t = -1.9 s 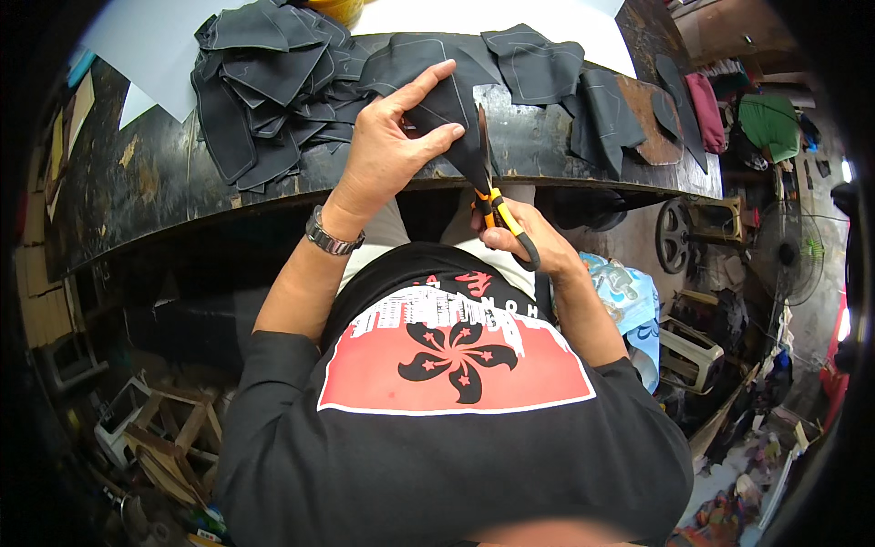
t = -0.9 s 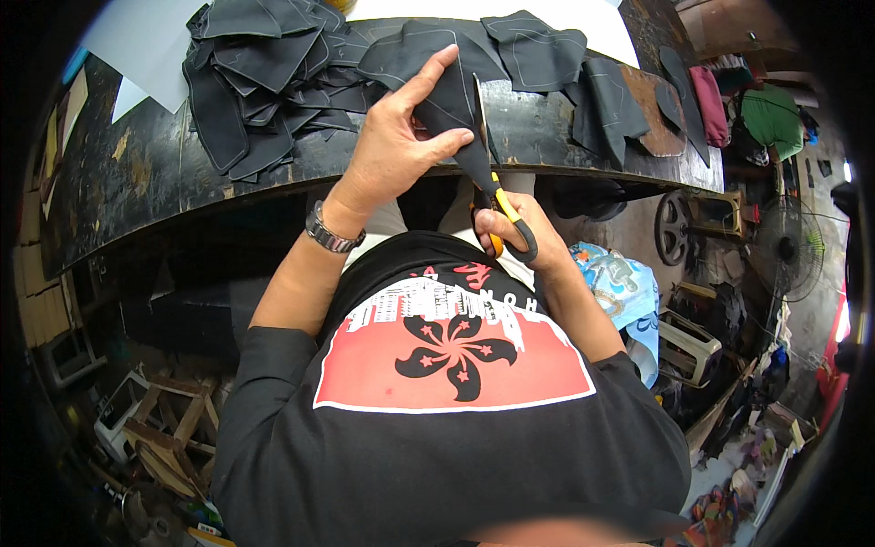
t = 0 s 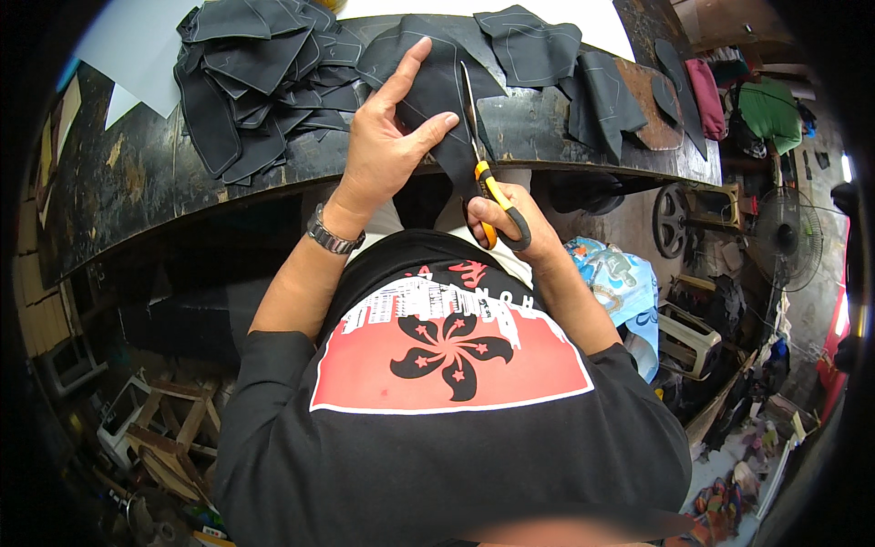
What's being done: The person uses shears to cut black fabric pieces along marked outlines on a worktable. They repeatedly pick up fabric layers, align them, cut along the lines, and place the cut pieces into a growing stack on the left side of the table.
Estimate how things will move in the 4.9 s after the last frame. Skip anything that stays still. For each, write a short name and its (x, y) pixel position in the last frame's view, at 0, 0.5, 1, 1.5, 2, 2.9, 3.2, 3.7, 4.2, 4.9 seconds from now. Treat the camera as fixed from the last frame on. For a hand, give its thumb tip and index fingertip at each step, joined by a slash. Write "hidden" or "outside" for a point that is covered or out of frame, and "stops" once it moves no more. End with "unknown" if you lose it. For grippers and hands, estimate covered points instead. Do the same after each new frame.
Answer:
yellow and black shears: (481, 164) (479, 173) (483, 154) (487, 155) (487, 171) (473, 186) (475, 166) (469, 174) (473, 167) (475, 166)
small black marked fabric piece: (429, 79) (429, 84) (441, 103) (433, 96) (441, 97) (427, 102) (432, 108) (429, 104) (431, 119) (437, 118)
left hand: (456, 123)/(434, 51) (460, 121)/(428, 48) (465, 136)/(440, 64) (451, 116)/(447, 84) (449, 138)/(444, 72) (430, 117)/(421, 61) (439, 130)/(427, 63) (431, 117)/(420, 58) (436, 139)/(427, 69) (436, 138)/(433, 81)
right hand: (465, 201)/(474, 214) (457, 211)/(473, 228) (459, 191)/(467, 208) (473, 190)/(481, 213) (478, 211)/(480, 224) (460, 224)/(476, 241) (467, 201)/(477, 223) (459, 208)/(472, 230) (464, 205)/(473, 224) (462, 203)/(473, 223)

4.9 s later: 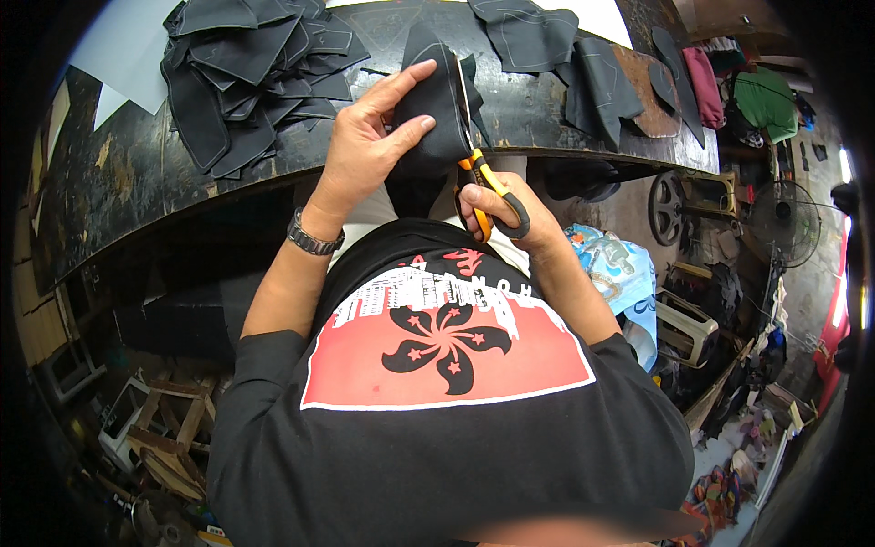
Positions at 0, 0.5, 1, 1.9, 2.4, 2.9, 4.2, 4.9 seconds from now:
yellow and black shears: (470, 153) (469, 163) (477, 150) (509, 169) (491, 169) (488, 163) (486, 174) (488, 177)
small black marked fabric piece: (431, 104) (429, 105) (437, 125) (422, 102) (442, 48) (429, 69) (419, 68) (432, 81)
left hand: (430, 124)/(427, 66) (426, 122)/(420, 63) (441, 142)/(437, 81) (424, 82)/(455, 30) (459, 83)/(464, 49) (472, 95)/(461, 53) (464, 95)/(449, 48) (462, 124)/(452, 55)
right hand: (458, 190)/(469, 211) (452, 202)/(470, 220) (457, 188)/(471, 210) (514, 210)/(514, 229) (477, 206)/(477, 226) (465, 203)/(471, 210) (469, 215)/(480, 223) (475, 214)/(487, 229)

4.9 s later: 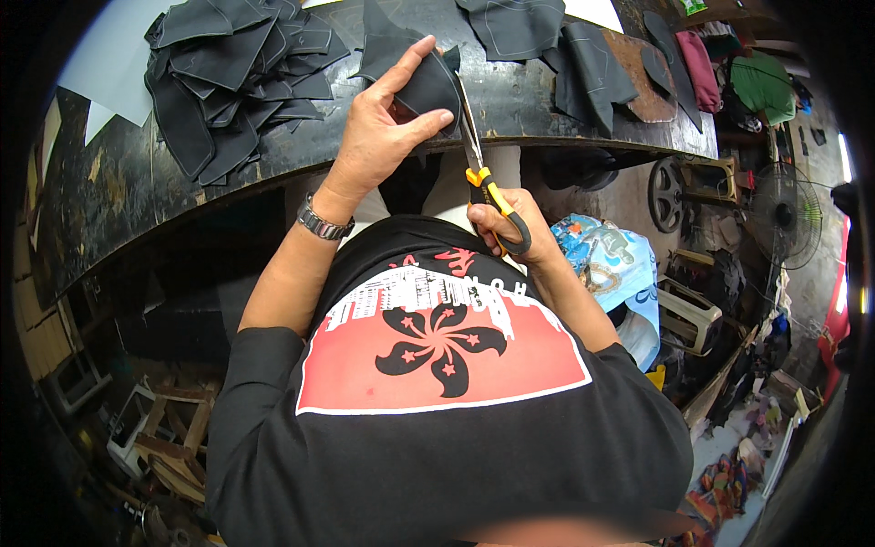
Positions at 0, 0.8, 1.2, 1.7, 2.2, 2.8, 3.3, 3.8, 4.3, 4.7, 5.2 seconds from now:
yellow and black shears: (477, 170) (470, 172) (470, 161) (466, 162) (463, 171) (463, 164) (456, 173) (451, 175) (451, 155) (451, 167) (447, 153)
small black marked fabric piece: (413, 75) (416, 82) (422, 97) (421, 95) (413, 100) (417, 109) (397, 102) (392, 111) (405, 113) (400, 123) (405, 125)
left hand: (447, 117)/(433, 47) (448, 116)/(426, 42) (456, 130)/(432, 50) (439, 108)/(418, 40) (436, 122)/(410, 53) (435, 128)/(412, 54) (407, 103)/(395, 55) (397, 105)/(380, 50) (415, 118)/(403, 57) (408, 115)/(389, 55) (415, 135)/(400, 68)
right hand: (465, 209)/(479, 223) (456, 213)/(468, 225) (456, 200)/(464, 215) (452, 200)/(465, 217) (450, 209)/(468, 229) (457, 198)/(465, 222) (446, 213)/(468, 232) (446, 215)/(461, 228) (444, 193)/(456, 212) (436, 206)/(463, 227) (435, 187)/(453, 212)

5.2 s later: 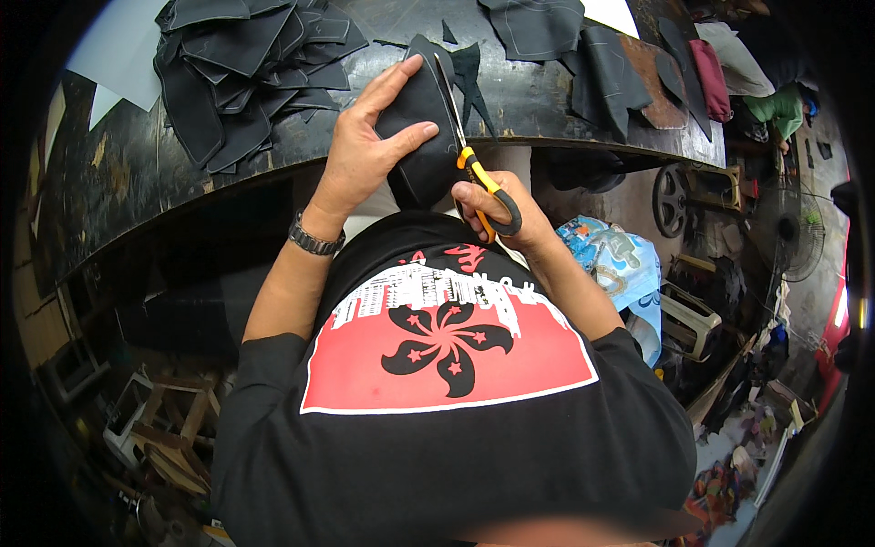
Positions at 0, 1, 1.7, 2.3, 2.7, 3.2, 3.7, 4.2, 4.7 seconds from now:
yellow and black shears: (463, 150) (465, 157) (470, 160) (468, 157) (469, 151) (618, 84) (609, 82) (615, 86) (615, 88)
small black marked fabric piece: (422, 120) (424, 138) (421, 159) (194, 24) (216, 4) (209, 15) stops
large black marked fabric sheet: (565, 46) (565, 46) (565, 46) (565, 46) (565, 46) (567, 42) (560, 45) (507, 57) (507, 49)
left hand: (432, 130)/(420, 62) (436, 152)/(426, 78) (433, 168)/(434, 106) outside outside (508, 10)/outside (506, 5)/outside (417, 43)/(405, 7) outside
right hand: (451, 184)/(467, 209) (452, 193)/(470, 213) (458, 190)/(471, 215) (458, 189)/(469, 214) (457, 182)/(474, 205) (578, 79)/(579, 97) (571, 82)/(573, 99) (577, 82)/(583, 97) (576, 83)/(583, 98)

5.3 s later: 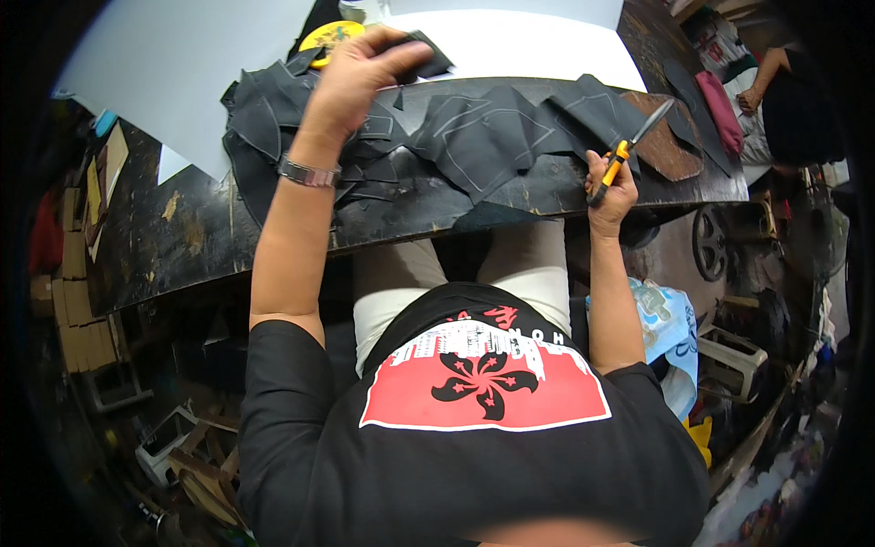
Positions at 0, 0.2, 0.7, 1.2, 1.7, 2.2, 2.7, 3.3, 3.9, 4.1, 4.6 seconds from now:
yellow and black shears: (625, 149) (622, 150) (626, 156) (628, 164) stops
black fabric strip with handwriting: (421, 57) (478, 125) (477, 126) (481, 130) stops
left hand: (417, 57)/(419, 48) (465, 120)/(473, 107) (445, 123)/(471, 109) (455, 130)/(474, 114) (466, 123)/(474, 115) (457, 144)/(477, 101) (469, 136)/(478, 103) (469, 111)/(476, 108) (473, 118)/(475, 109) (478, 131)/(477, 109) (484, 128)/(472, 109)

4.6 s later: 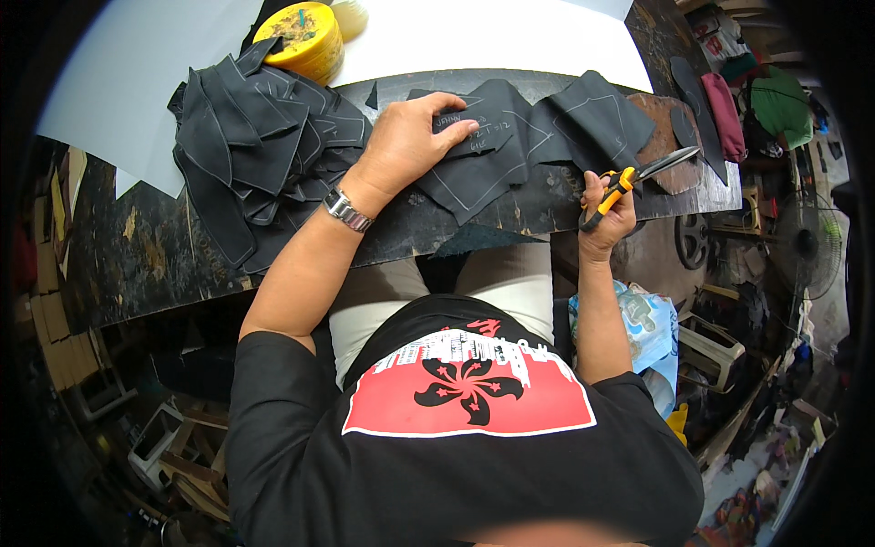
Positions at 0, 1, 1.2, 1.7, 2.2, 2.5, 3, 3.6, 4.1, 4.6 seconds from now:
yellow and black shears: (629, 178) (620, 159) (621, 158) (620, 152) (511, 242) (533, 292) (525, 284) (528, 293) (529, 302) (520, 292)
large black marked fabric sheet: (524, 137) (524, 137) (524, 137) (521, 131) (506, 125) (512, 149) (510, 171) (505, 174) stops
black fabric strip with handwriting: (470, 134) (315, 32) (297, 38) (297, 38) (297, 38) (297, 38) hidden hidden hidden hidden
left hand: (472, 130)/(458, 106) (308, 22)/outside (448, 144)/(442, 97) (466, 145)/(455, 80) (458, 139)/(422, 86) (464, 193)/(450, 128) (475, 234)/(477, 174) (471, 242)/(475, 173) (469, 244)/(472, 176) (477, 252)/(476, 169)
right hand: (585, 174)/(596, 184) (581, 162)/(589, 177) (581, 161)/(589, 174) (579, 159)/(587, 175) (510, 282)/(512, 294) (534, 327)/(539, 326) (527, 326)/(528, 320) (527, 336)/(534, 335) (524, 344)/(540, 345) (518, 332)/(528, 337)

